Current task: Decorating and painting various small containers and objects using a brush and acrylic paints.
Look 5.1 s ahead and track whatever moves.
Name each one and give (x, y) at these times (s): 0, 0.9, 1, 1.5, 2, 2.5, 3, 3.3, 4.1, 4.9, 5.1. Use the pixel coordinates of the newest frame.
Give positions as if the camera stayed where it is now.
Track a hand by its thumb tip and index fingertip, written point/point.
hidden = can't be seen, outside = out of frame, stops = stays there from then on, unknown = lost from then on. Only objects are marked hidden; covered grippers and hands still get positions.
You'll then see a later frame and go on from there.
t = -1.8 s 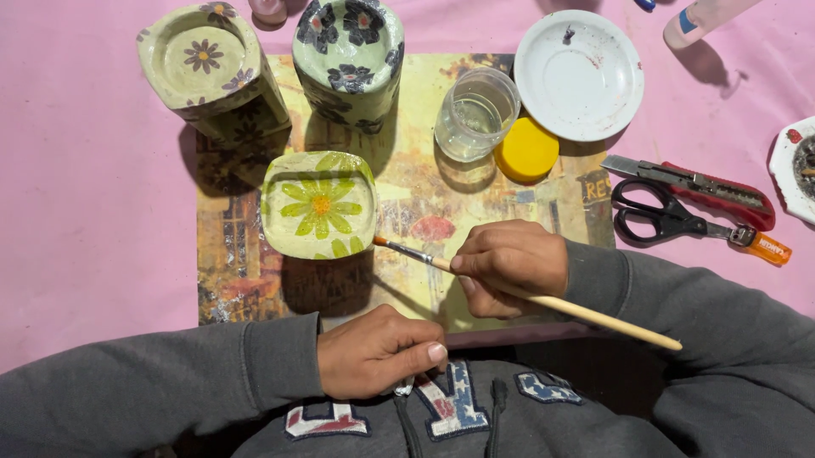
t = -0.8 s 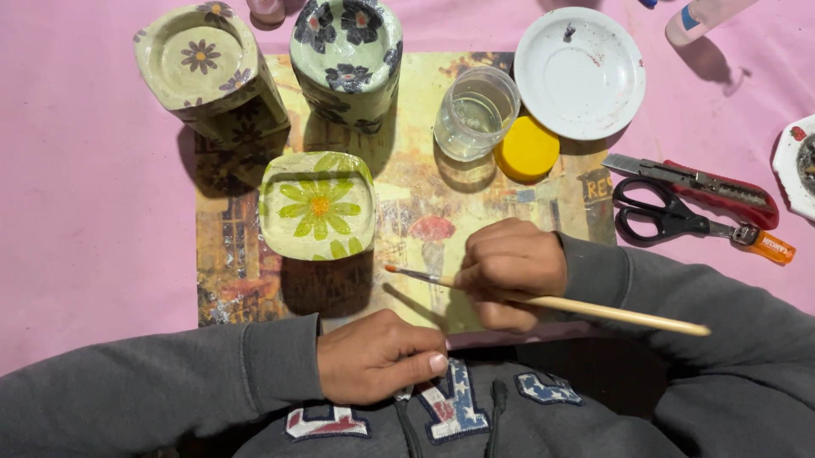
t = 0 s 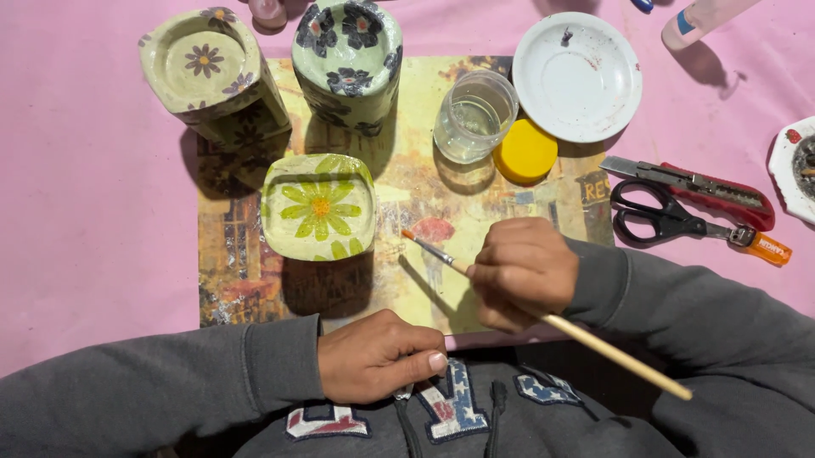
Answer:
long wooden paintbrush with orange bristles: (545, 314) (559, 207) (537, 199) (557, 217) (520, 210) (525, 218) (500, 202) (515, 196) (605, 118) (516, 116) (532, 102)
crumpled white tissue: hidden (402, 374) (401, 372) (403, 373) hidden hidden hidden hidden (411, 336) (382, 364) (387, 358)
left hand: (441, 364)/(423, 373) (438, 337)/(436, 360) (438, 334)/(436, 356) (441, 333)/(439, 357) (443, 348)/(441, 365) (445, 355)/(437, 369) (447, 356)/(440, 370) (443, 355)/(441, 368) (435, 347)/(445, 325) (420, 397)/(395, 355) (424, 384)/(414, 356)
right hand: (473, 281)/(474, 272) (490, 203)/(481, 194) (474, 194)/(469, 194) (509, 227)/(498, 235) (470, 215)/(462, 221) (476, 229)/(470, 234) (455, 201)/(444, 202) (470, 205)/(460, 214) (573, 159)/(560, 109) (460, 165)/(504, 93) (468, 160)/(518, 92)

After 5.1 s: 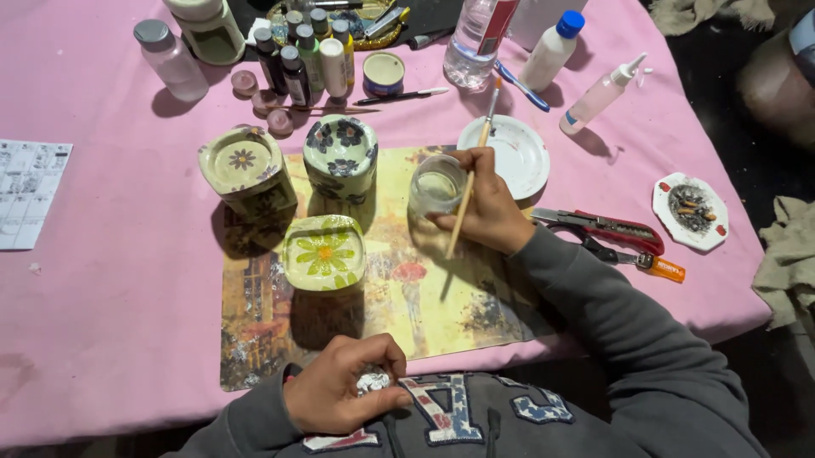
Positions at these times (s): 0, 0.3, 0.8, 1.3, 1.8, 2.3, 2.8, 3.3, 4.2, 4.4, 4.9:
long wooden paintbrush with orange bristles: (472, 172) (529, 207) (655, 171) (655, 249) (501, 319) (533, 321) (555, 301) (517, 312) (575, 321) (569, 325) (591, 357)
clear plastic jar: (438, 187) (482, 227) (606, 174) (600, 177) stops
crumpled white tissue: (372, 380) (363, 380) (365, 378) (392, 349) (428, 326) (453, 323) (454, 310) (441, 321) (422, 307) (427, 315) (443, 334)
left hand: (405, 400)/(395, 377) (398, 387)/(394, 385) (402, 386)/(382, 387) (415, 374)/(419, 337) (438, 346)/(437, 313) (436, 346)/(430, 339) (433, 334)/(423, 316) (443, 331)/(429, 314) (416, 297)/(426, 280) (412, 298)/(433, 282) (444, 329)/(461, 298)
right hand: (430, 218)/(461, 165) (479, 257)/(519, 202) (582, 184)/(649, 161) (649, 249)/(628, 239) (443, 351)/(464, 326) (476, 334)/(499, 318) (502, 301)/(524, 289) (477, 326)/(482, 305) (570, 327)/(557, 312) (553, 321)/(539, 310) (519, 346)/(514, 329)

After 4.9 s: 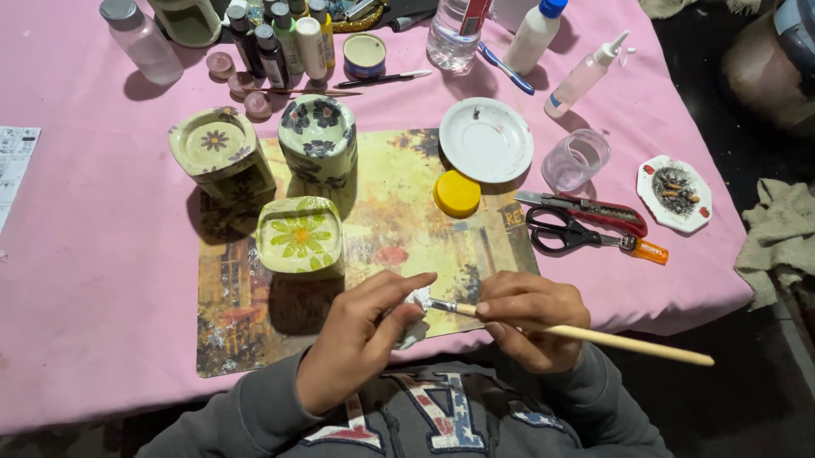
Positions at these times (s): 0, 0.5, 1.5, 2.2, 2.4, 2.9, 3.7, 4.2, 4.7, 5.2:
long wooden paintbrush with orange bristles: (560, 329) (551, 343) (639, 352) (558, 351) (547, 361) (584, 334) (601, 350) (576, 343) (569, 323) (580, 301)
crumpled white tissue: (415, 312) (403, 332) (351, 333) (414, 339) (407, 340) (411, 306) (411, 315) (428, 317) (432, 318) (422, 314)
left hand: (415, 306)/(434, 276) (413, 309)/(413, 339) (337, 296)/(357, 329) (417, 310)/(421, 297) (411, 303)/(404, 313) (387, 302)/(413, 282) (408, 308)/(401, 284) (422, 330)/(427, 307) (436, 345)/(437, 306) (425, 335)/(425, 291)
right hand: (492, 322)/(486, 304) (500, 334)/(489, 316) (606, 350)/(582, 325) (508, 341)/(498, 322) (497, 352)/(487, 333) (554, 331)/(536, 313) (573, 343)/(554, 323) (538, 331)/(520, 319) (537, 307)/(517, 311) (552, 286)/(533, 298)

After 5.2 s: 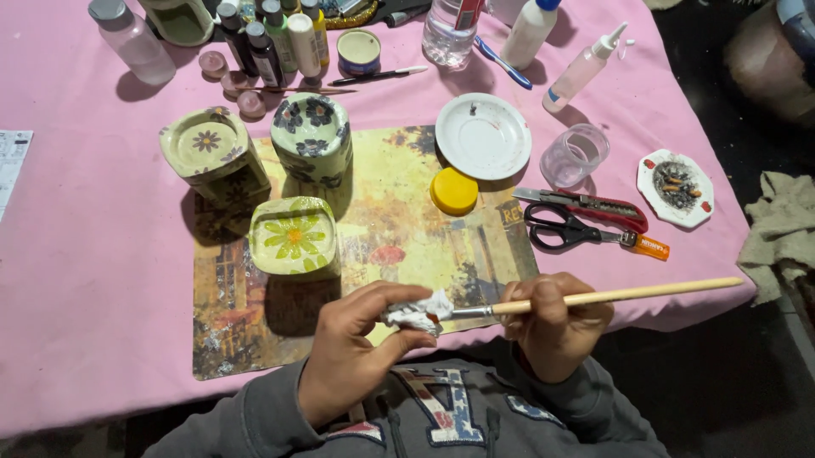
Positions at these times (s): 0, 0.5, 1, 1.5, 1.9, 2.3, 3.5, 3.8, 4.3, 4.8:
long wooden paintbrush with orange bristles: (581, 299) (620, 297) (558, 284) (564, 285) (577, 301) (536, 299) (416, 227) (387, 233) (491, 230) (575, 205)
crumpled white tissue: (419, 313) (389, 303) (404, 309) (418, 321) (424, 315) (426, 305) (392, 232) (370, 239) (460, 225) (468, 210)
left hand: (423, 335)/(422, 290) (407, 309)/(411, 302) (425, 326)/(422, 306) (426, 317)/(436, 325) (414, 299)/(441, 312) (432, 314)/(436, 326) (341, 393)/(337, 379) (342, 399)/(338, 382) (315, 399)/(313, 375) (301, 407)/(301, 380)
right hand: (552, 284)/(533, 296) (601, 293)/(564, 315) (545, 275)/(519, 293) (556, 270)/(529, 289) (551, 289)/(526, 291) (517, 314)/(512, 277) (398, 251)/(396, 229) (378, 252)/(367, 230) (475, 256)/(468, 227) (545, 197)/(530, 180)

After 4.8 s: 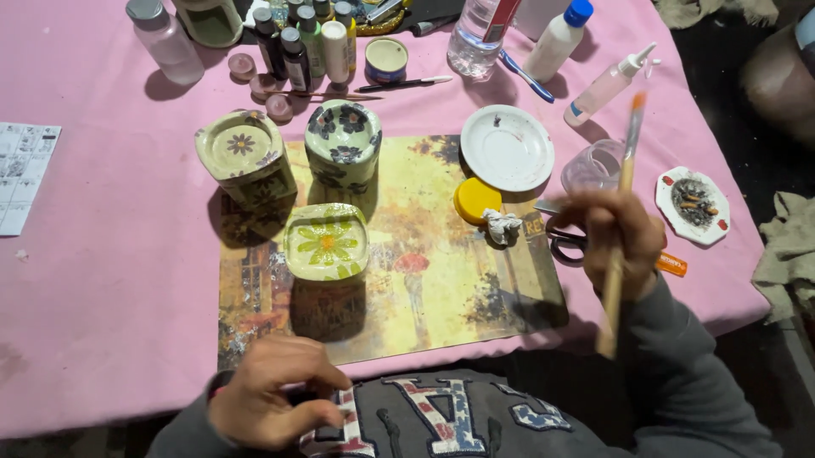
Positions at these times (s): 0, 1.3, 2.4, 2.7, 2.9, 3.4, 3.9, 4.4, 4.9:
long wooden paintbrush with orange bristles: (620, 226) (485, 7) (552, 311) (545, 326) (550, 314) (578, 298) (587, 293) (537, 257) (691, 294)
small white acrylic paint bottle: (335, 51) (407, 39) (483, 300) (472, 304) (468, 304) (462, 312) (466, 313) (456, 313) (449, 299)
small dark bottle cap with white inside: hidden (384, 82) (537, 292) (530, 301) (539, 302) (566, 298) (570, 293) (525, 260) (531, 259)
left hand: (343, 419)/(338, 391) (325, 372)/(343, 374) (503, 333)/(484, 282) (500, 319)/(465, 288) (477, 295)/(459, 306) (463, 274)/(468, 330) (447, 304)/(462, 315) (455, 336)/(460, 284) (446, 319)/(454, 280)
right hand: (591, 217)/(572, 198) (425, 19)/outside (522, 283)/(501, 279) (523, 282)/(513, 289) (523, 300)/(522, 292) (527, 330)/(533, 286) (537, 312)/(564, 282) (500, 278)/(511, 240) (691, 291)/(669, 245)

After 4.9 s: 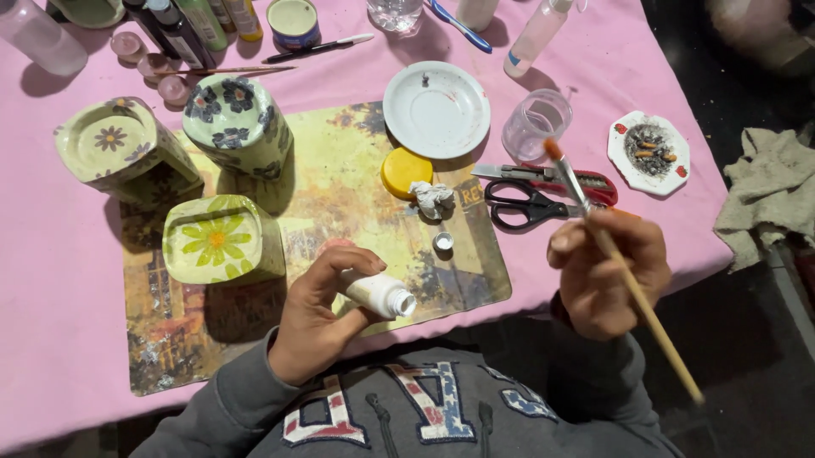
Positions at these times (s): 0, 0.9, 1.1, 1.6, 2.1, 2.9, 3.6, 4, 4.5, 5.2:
long wooden paintbrush with orange bristles: (624, 270) (614, 335) (614, 336) (588, 374) (605, 375) (618, 374) (600, 376) (593, 330) (549, 302) (456, 275)
small white acrylic paint bottle: (376, 293) (371, 288) (371, 287) (375, 287) (377, 302) (378, 311) (378, 315) (380, 328) (382, 309) (390, 300)
left hand: (375, 314)/(375, 273) (366, 304)/(362, 271) (367, 305)/(365, 271) (367, 309)/(370, 270) (373, 315)/(389, 289) (370, 326)/(397, 298) (373, 326)/(392, 314) (357, 312)/(406, 327) (384, 322)/(401, 305) (388, 330)/(397, 294)
right hand: (621, 268)/(603, 216) (511, 319)/(511, 299) (489, 319)/(499, 306) (480, 336)/(487, 316) (493, 339)/(496, 319) (505, 349)/(502, 326) (494, 352)/(491, 327) (524, 334)/(506, 309) (540, 315)/(533, 282) (402, 331)/(434, 271)

